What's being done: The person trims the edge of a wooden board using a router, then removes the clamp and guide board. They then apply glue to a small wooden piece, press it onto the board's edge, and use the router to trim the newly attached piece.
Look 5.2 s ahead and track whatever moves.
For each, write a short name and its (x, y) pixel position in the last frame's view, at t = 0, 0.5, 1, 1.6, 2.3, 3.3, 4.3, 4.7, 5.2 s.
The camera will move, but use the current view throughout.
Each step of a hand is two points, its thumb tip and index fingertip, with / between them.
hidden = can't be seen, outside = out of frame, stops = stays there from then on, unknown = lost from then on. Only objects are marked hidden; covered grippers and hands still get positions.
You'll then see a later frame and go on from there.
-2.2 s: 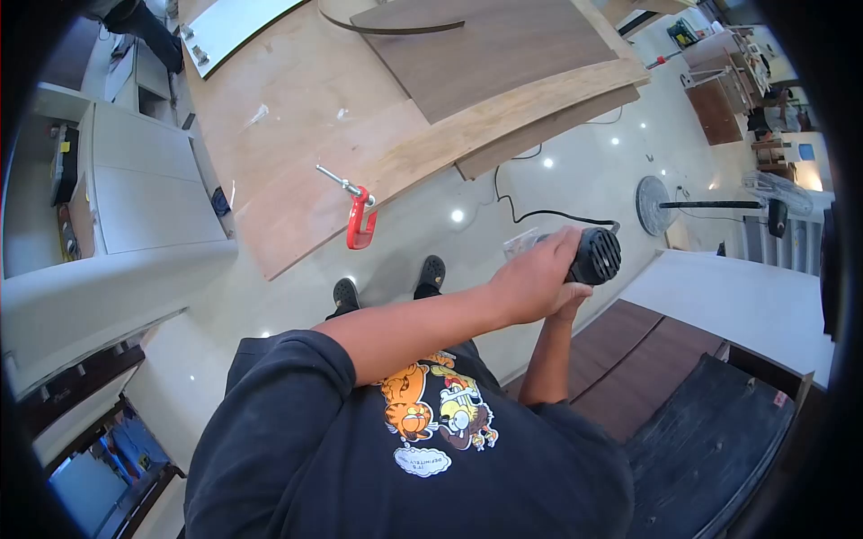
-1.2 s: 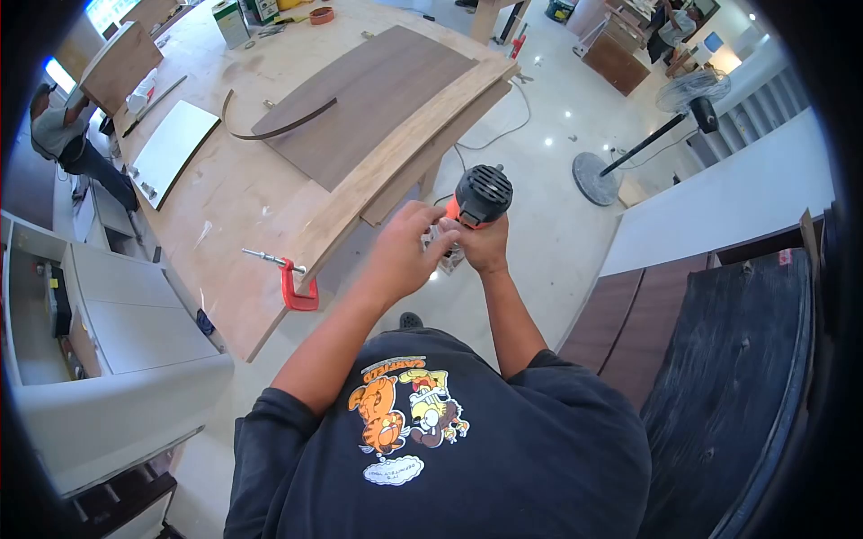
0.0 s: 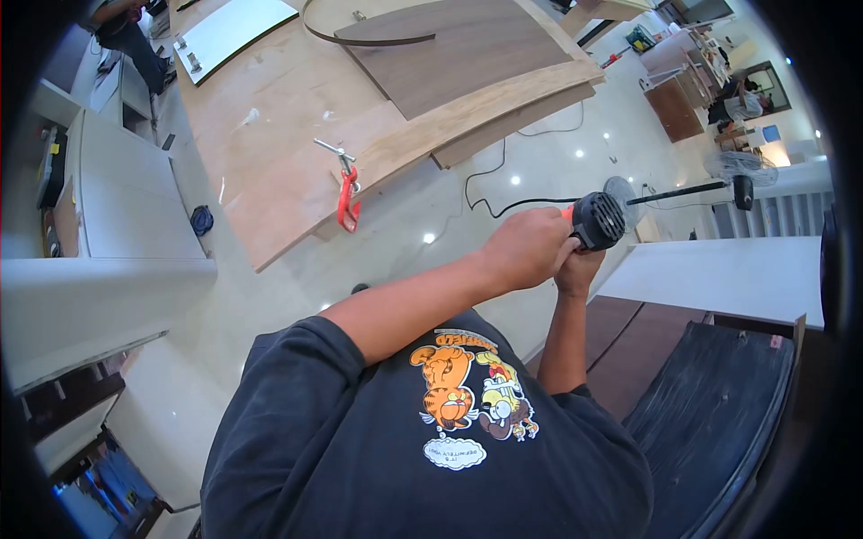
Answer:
orange and black trim router: (588, 224) (620, 203) (627, 198) (630, 194) (618, 199) (634, 221) (662, 173) (658, 159) (666, 165)
left hand: (571, 244)/(558, 243) (614, 223)/(603, 223) (621, 219)/(614, 218) (631, 218)/(617, 212) (386, 254)/(384, 255) (445, 176)/(433, 177) (441, 176)/(444, 176) (438, 174)/(441, 174) (432, 176)/(433, 177)
right hand: (558, 228)/(574, 208) (593, 212)/(602, 192) (600, 210)/(609, 186) (609, 201)/(613, 183) (612, 196)/(622, 177) (627, 220)/(637, 202) (652, 175)/(663, 158) (650, 161)/(658, 147) (658, 167)/(663, 156)

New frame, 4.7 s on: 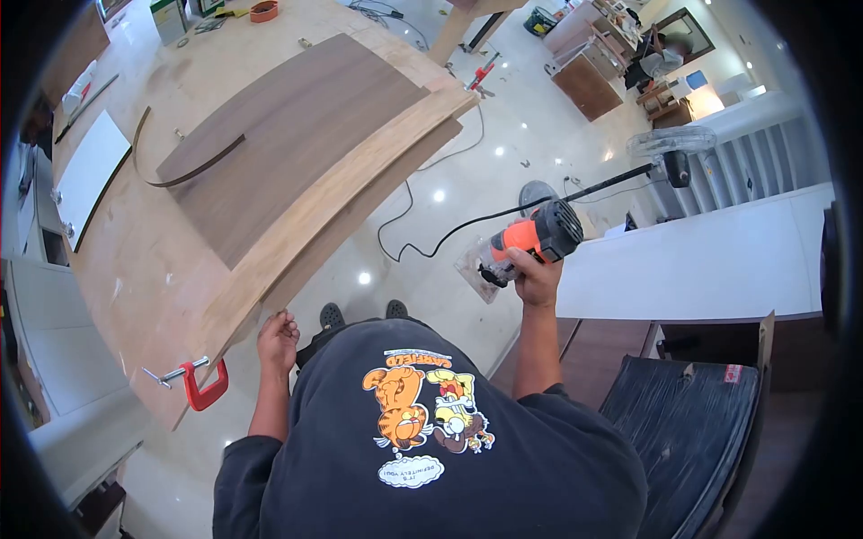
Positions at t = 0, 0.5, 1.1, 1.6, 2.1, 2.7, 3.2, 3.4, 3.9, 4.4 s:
orange and black trim router: (526, 243) (546, 235) (571, 237) (574, 234) (550, 222) (511, 221) (500, 244) (489, 251) (487, 251) (483, 258)
left hand: (280, 313)/(283, 311) (277, 314)/(279, 312) (282, 317)/(283, 319) (284, 311)/(273, 309) (304, 309)/(280, 307) (279, 317)/(271, 316) (279, 317)/(271, 317) (279, 316)/(271, 317) (279, 317)/(272, 317) (277, 308)/(279, 314)
right hand: (510, 252)/(527, 220) (532, 244)/(542, 219) (561, 243)/(569, 223) (564, 239)/(572, 220) (547, 223)/(549, 199) (510, 226)/(513, 190) (497, 251)/(505, 209) (485, 257)/(492, 218) (485, 258)/(494, 211) (480, 264)/(491, 215)

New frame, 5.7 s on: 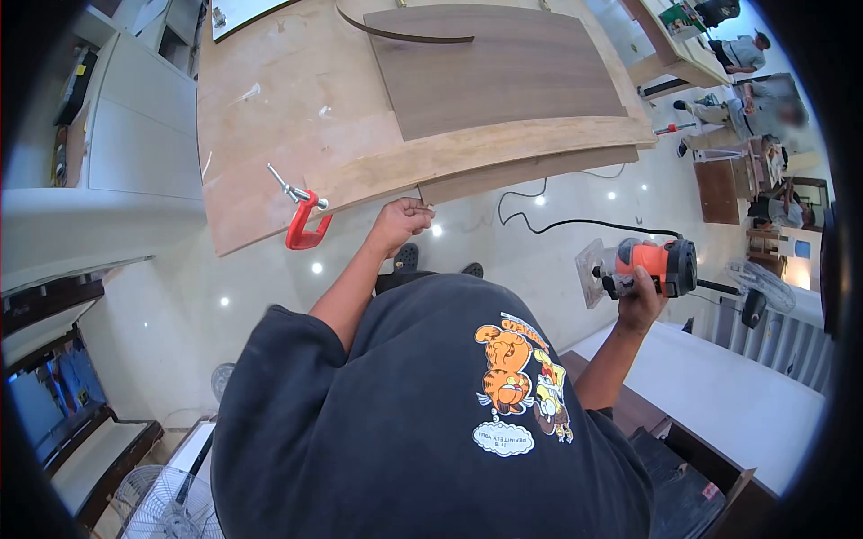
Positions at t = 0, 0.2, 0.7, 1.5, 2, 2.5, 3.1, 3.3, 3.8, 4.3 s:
orange and black trim router: (642, 267) (641, 268) (640, 272) (638, 276) (634, 289) (637, 257) (639, 245) (642, 240) (622, 228) (601, 226)
left hand: (428, 210)/(428, 207) (427, 203)/(430, 209) (426, 219)/(425, 219) (439, 199)/(437, 180) (481, 272)/(470, 275) (645, 466)/(704, 464) (537, 391)/(584, 379) (487, 316)/(505, 295) (456, 292)/(470, 270) (437, 290)/(446, 271)
right hand: (640, 271)/(656, 243) (639, 272)/(655, 244) (637, 277)/(651, 249) (623, 274)/(641, 258) (627, 288)/(638, 278) (634, 257)/(644, 239) (642, 246)/(650, 222) (647, 240)/(651, 214) (647, 220)/(637, 205) (628, 216)/(621, 213)

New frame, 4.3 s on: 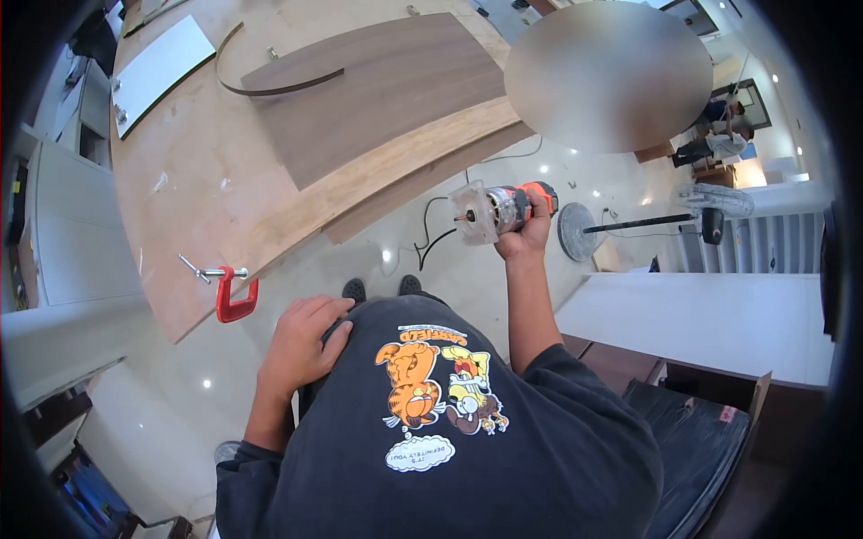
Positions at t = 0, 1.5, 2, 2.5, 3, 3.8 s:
orange and black trim router: (506, 209) (511, 213) (513, 201) (507, 200) (438, 189) (428, 206)
left hand: (348, 326)/(350, 306) (342, 326)/(343, 305) (343, 333)/(337, 317) (290, 227)/(280, 213) (274, 214)/(262, 203) (293, 246)/(283, 235)
right hand: (531, 189)/(523, 190) (531, 194)/(525, 195) (523, 184)/(520, 181) (511, 191)/(510, 174) (441, 177)/(438, 167) (397, 185)/(409, 171)

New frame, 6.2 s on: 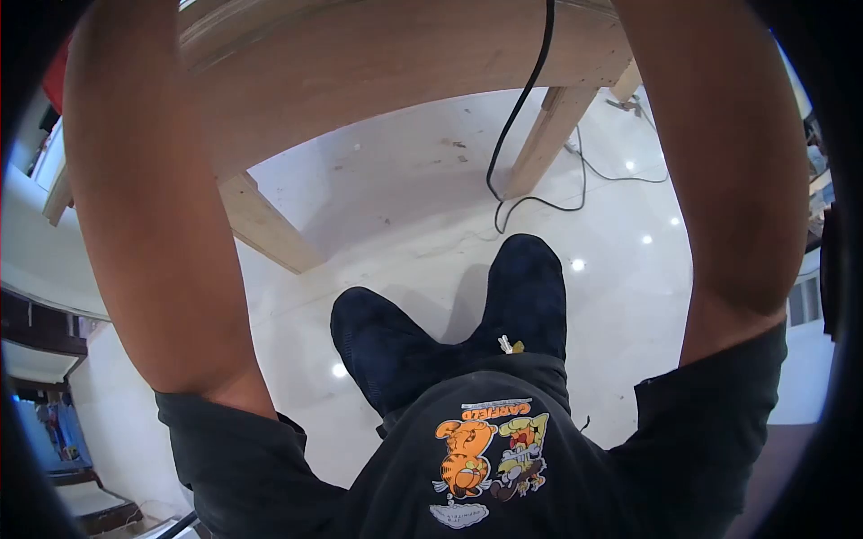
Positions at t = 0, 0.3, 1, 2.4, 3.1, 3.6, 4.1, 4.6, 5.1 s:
orange and black trim router: hidden hidden outside outside (378, 233) (382, 248) (375, 259) stops

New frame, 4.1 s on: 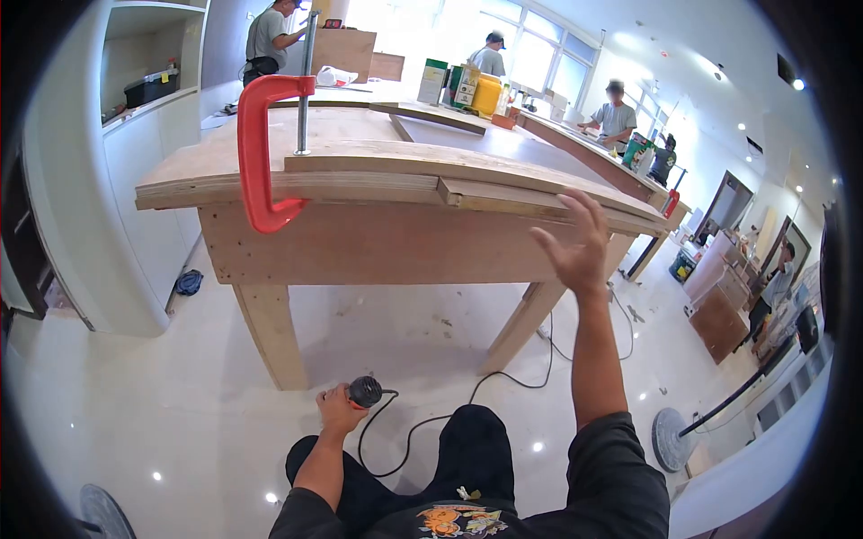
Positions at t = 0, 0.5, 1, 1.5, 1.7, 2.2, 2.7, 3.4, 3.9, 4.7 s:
right hand: (542, 226)/(562, 200) (461, 204)/(479, 195) (460, 212)/(480, 193) (459, 201)/(477, 195) (462, 198)/(476, 195) (460, 206)/(478, 193) (461, 211)/(479, 193) (462, 213)/(480, 193) (464, 213)/(479, 192) (461, 199)/(479, 196)

